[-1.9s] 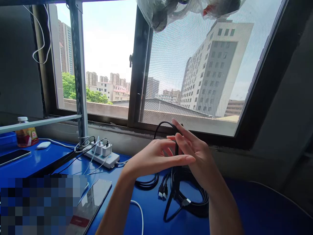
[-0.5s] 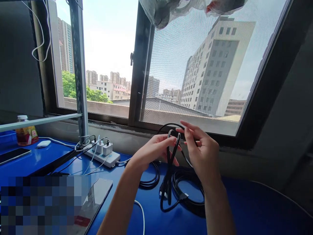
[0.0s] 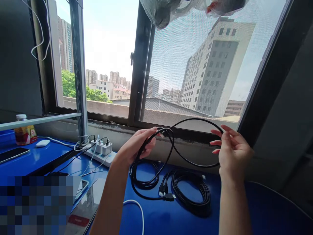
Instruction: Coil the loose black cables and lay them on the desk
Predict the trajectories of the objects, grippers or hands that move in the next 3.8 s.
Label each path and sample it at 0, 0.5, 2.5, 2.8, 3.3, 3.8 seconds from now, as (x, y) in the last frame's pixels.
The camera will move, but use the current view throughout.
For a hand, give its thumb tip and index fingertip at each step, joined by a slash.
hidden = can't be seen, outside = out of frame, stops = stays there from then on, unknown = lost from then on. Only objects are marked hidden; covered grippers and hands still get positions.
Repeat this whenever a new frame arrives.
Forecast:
black HDMI cable: (172, 150) (183, 153) (180, 141) (183, 160) (183, 154) (192, 150)
left hand: (158, 127)/(156, 139) (155, 129)/(146, 138) (138, 123)/(140, 130) (139, 120)/(140, 126) (127, 122)/(128, 125) (118, 114)/(122, 118)
right hand: (221, 127)/(217, 125) (240, 134)/(241, 129) (240, 132)/(235, 129) (229, 135)/(223, 133) (264, 138)/(261, 134) (272, 143)/(270, 139)

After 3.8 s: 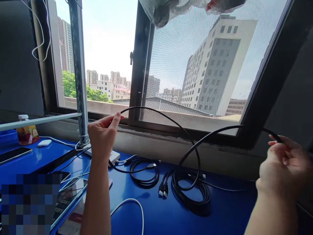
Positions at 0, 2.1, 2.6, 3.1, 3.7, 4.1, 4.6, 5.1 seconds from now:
black HDMI cable: (191, 149) (200, 146) (203, 148) (200, 133) (180, 149) (178, 152) (175, 154) (178, 151)
left hand: (117, 114)/(122, 117) (178, 155)/(173, 168) (192, 172)/(183, 198) (173, 130)/(175, 130) (171, 131)/(168, 135) (175, 133)/(169, 138) (174, 138)/(171, 140) (169, 133)/(173, 129)

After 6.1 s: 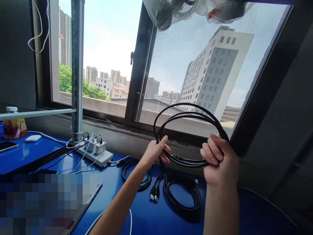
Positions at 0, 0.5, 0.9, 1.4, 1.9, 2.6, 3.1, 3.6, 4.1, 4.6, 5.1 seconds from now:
black HDMI cable: (189, 135) (200, 140) (176, 131) (164, 145) (165, 148) (168, 155) (172, 156) (167, 162) (145, 163) (135, 177) (135, 176)
right hand: (207, 135)/(220, 153) (184, 145)/(195, 164) (181, 132)/(196, 119) (172, 135)/(176, 124) (176, 132)/(174, 131) (178, 134)/(172, 128) (178, 133)/(174, 132) (172, 139)/(171, 136) (152, 153)/(153, 153) (143, 164)/(144, 161) (144, 163)/(145, 161)

